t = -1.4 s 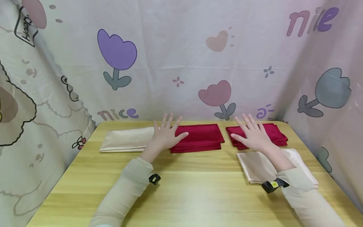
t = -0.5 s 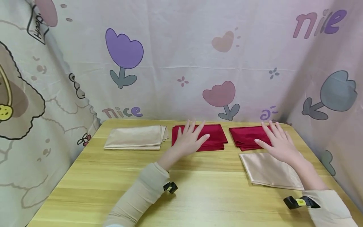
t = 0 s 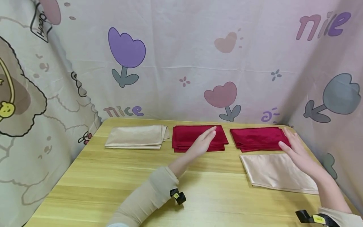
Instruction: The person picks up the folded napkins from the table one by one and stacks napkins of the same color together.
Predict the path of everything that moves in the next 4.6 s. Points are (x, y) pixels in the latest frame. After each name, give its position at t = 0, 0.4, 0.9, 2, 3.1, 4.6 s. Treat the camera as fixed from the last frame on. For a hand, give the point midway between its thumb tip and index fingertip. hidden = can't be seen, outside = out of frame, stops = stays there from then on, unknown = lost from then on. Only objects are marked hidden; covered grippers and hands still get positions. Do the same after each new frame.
folded cream satin napkin: (280, 172) (280, 172) (280, 172) (281, 171) (282, 171) (274, 166)
left hand: (214, 130) (222, 138) (231, 148) (240, 152) (255, 161) (246, 160)
right hand: (282, 136) (299, 143) (303, 150) (300, 164) (294, 164) (290, 162)

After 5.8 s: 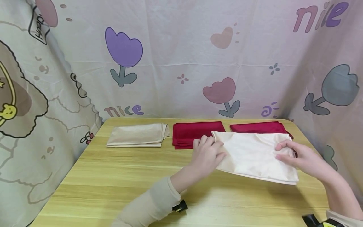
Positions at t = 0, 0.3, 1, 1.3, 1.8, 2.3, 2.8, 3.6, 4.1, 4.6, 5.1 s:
folded cream satin napkin: (254, 156) (247, 157) (229, 153) (221, 150) (207, 146) (196, 143) (186, 142) (174, 139) (167, 137) (159, 134) (153, 133)
left hand: (222, 150) (216, 151) (199, 149) (192, 148) (180, 145) (169, 141) (161, 139) (149, 134) (142, 131) (134, 129) (129, 127)
right hand: (276, 155) (270, 158) (252, 156) (244, 153) (232, 148) (219, 144) (208, 143) (195, 143) (187, 140) (180, 138) (174, 136)

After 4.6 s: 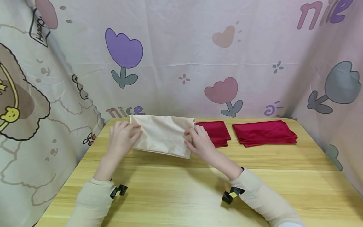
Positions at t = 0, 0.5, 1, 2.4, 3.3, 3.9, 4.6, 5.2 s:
folded cream satin napkin: (161, 135) (155, 134) (149, 131) (140, 131) (137, 132) stops
left hand: (136, 130) (130, 128) (124, 126) (113, 127) (110, 131) (112, 132) (113, 131) (114, 135)
right hand: (181, 139) (176, 137) (170, 134) (159, 131) (155, 131) (152, 132) stops

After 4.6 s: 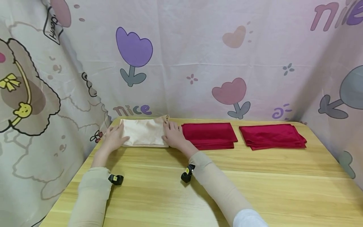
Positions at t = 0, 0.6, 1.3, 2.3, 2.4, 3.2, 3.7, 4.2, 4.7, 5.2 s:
left hand: (120, 129) (121, 133) (118, 136) (113, 137) (114, 136) (131, 128) (147, 124) (161, 119) (171, 116) (176, 117)
right hand: (158, 129) (158, 131) (162, 131) (174, 129) (175, 129) (188, 128) (199, 127) (210, 126) (220, 123) (225, 123)

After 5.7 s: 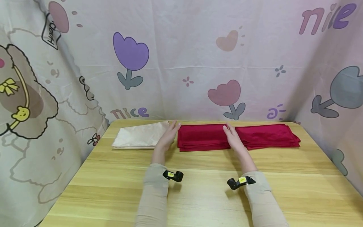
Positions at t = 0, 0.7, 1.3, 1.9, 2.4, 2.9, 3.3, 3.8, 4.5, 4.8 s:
left hand: (174, 122) (174, 126) (177, 128) (180, 127) (179, 127) (184, 128) (186, 133) (185, 135) (185, 132) (185, 130)
right hand: (224, 124) (228, 126) (229, 127) (223, 130) (222, 131) (221, 131) (221, 132) (218, 134) (219, 131) (219, 130)

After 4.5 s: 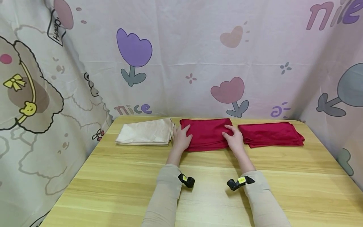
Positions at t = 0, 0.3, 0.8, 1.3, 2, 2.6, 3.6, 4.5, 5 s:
folded red satin napkin: (207, 134) (207, 133) (208, 130) (209, 127) (213, 124) (225, 124) (239, 125) (256, 127) (266, 127)
left hand: (187, 129) (187, 127) (187, 124) (187, 121) (191, 119) (202, 120) (215, 122) (231, 126) (240, 126)
right hand: (222, 129) (222, 128) (223, 126) (225, 123) (231, 118) (244, 116) (259, 117) (278, 121) (289, 122)

